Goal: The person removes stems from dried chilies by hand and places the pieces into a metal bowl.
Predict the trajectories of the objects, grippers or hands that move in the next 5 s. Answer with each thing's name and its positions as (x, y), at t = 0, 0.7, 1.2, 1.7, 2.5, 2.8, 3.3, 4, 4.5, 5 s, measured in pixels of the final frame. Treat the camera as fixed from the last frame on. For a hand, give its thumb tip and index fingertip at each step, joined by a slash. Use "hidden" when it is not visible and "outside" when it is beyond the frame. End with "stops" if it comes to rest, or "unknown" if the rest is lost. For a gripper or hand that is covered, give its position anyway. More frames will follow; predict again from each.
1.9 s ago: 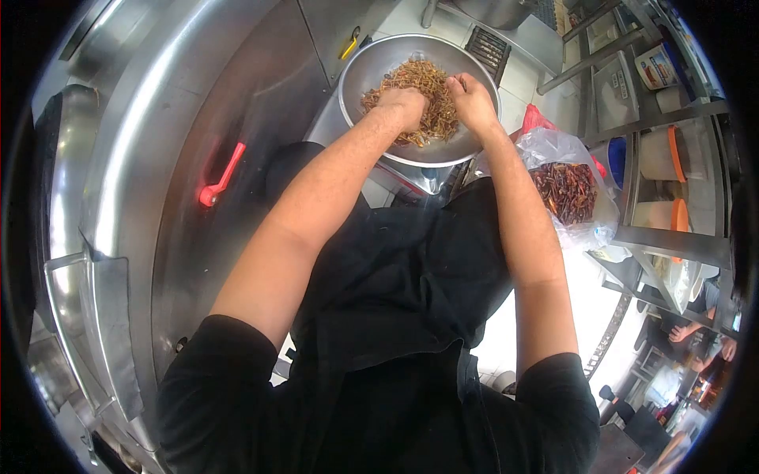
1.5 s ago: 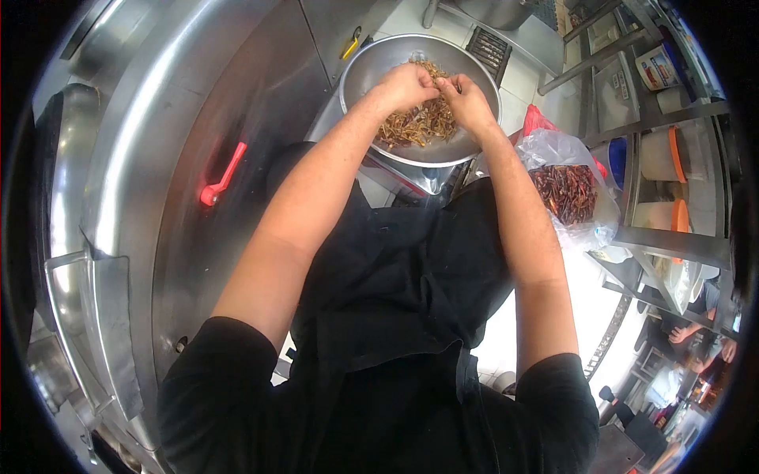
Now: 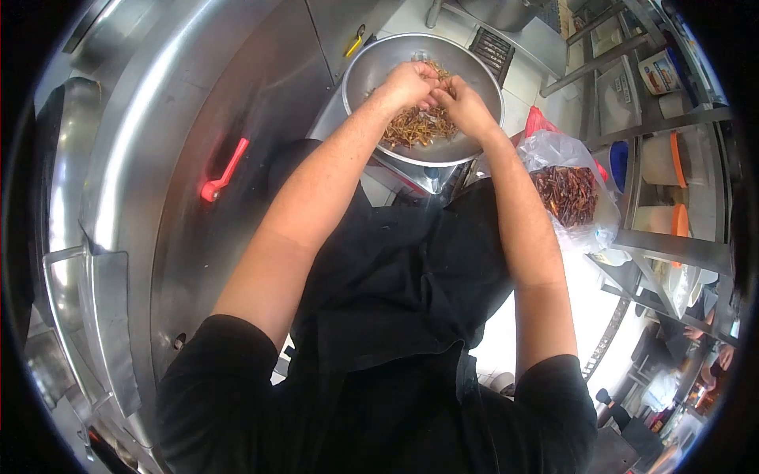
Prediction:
left hand: (437, 81)/(436, 79) (407, 114)/(409, 109) (435, 92)/(430, 93) (411, 111)/(416, 106) (443, 93)/(443, 76) (445, 99)/(448, 84) (412, 111)/(414, 109) (442, 76)/(443, 78) (433, 83)/(433, 79) (407, 122)/(409, 115)

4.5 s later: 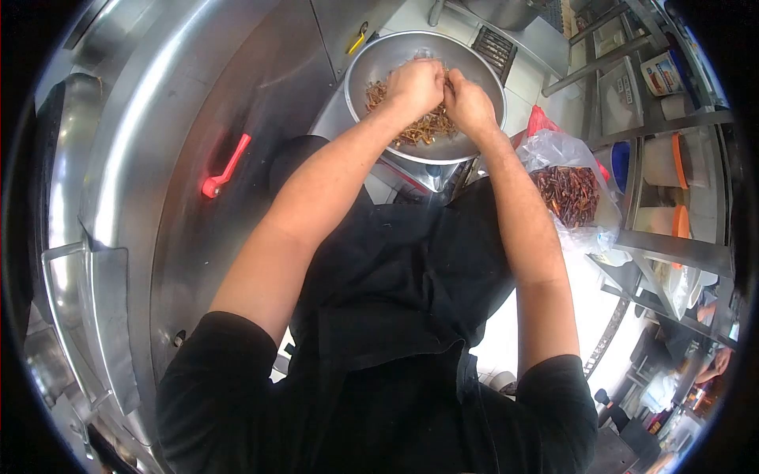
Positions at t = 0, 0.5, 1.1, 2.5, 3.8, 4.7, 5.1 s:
small bunch of dark red dried chili pieces: (448, 83) (456, 89) (463, 81) (470, 81) (475, 76) (438, 102) (457, 85)
left hand: (437, 80)/(436, 77) (409, 120)/(411, 112) (439, 89)/(442, 80) (436, 90)/(434, 86) (397, 140)/(395, 126) (417, 103)/(417, 100) (432, 79)/(431, 78)
right hand: (445, 87)/(451, 82) (450, 91)/(454, 88) (449, 77)/(447, 85) (456, 78)/(452, 82) (459, 69)/(456, 77) (423, 109)/(426, 108) (441, 86)/(441, 92)

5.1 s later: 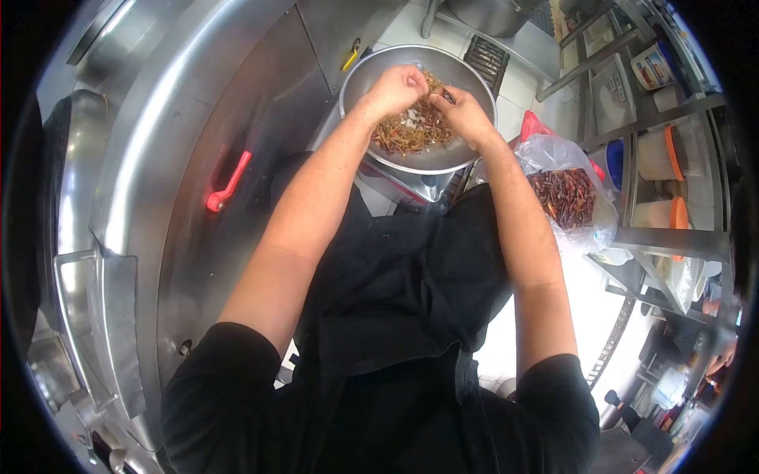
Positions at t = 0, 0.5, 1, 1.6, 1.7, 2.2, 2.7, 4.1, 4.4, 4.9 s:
small bunch of dark red dried chili pieces: (447, 96) (572, 187) hidden hidden hidden hidden hidden hidden hidden hidden
left hand: (423, 91)/(422, 90) (399, 75)/(396, 58) (386, 62)/(380, 49) (386, 68)/(380, 55) (388, 69)/(382, 56) (403, 93)/(403, 87) (402, 96)/(400, 96) (413, 91)/(409, 87) (432, 91)/(430, 88) (417, 89)/(413, 89)
right hand: (431, 97)/(432, 103) (566, 185)/(562, 189) (582, 140)/(589, 142) (415, 110)/(421, 107) (415, 107)/(421, 105) (416, 112)/(420, 105) (417, 94)/(423, 72) (447, 80)/(443, 84) (433, 83)/(435, 91) (445, 76)/(454, 80)

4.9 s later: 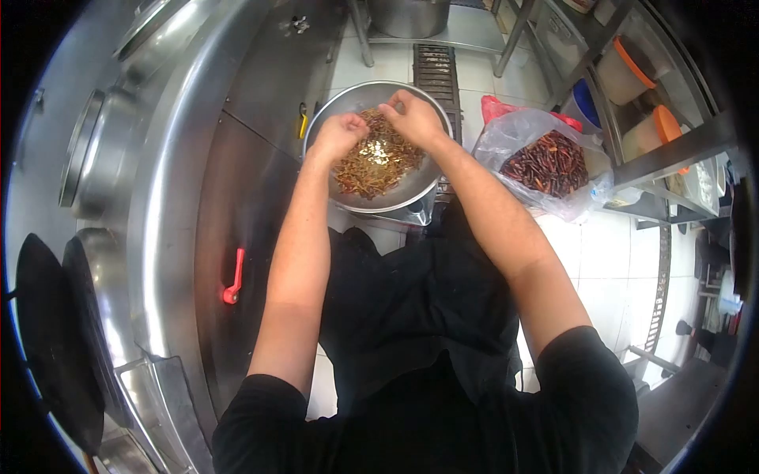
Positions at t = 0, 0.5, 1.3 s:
left hand: (366, 131)/(364, 131) (379, 114)/(380, 112) (392, 151)/(402, 143)
right hand: (382, 109)/(394, 107) (381, 100)/(389, 107) (413, 84)/(405, 83)

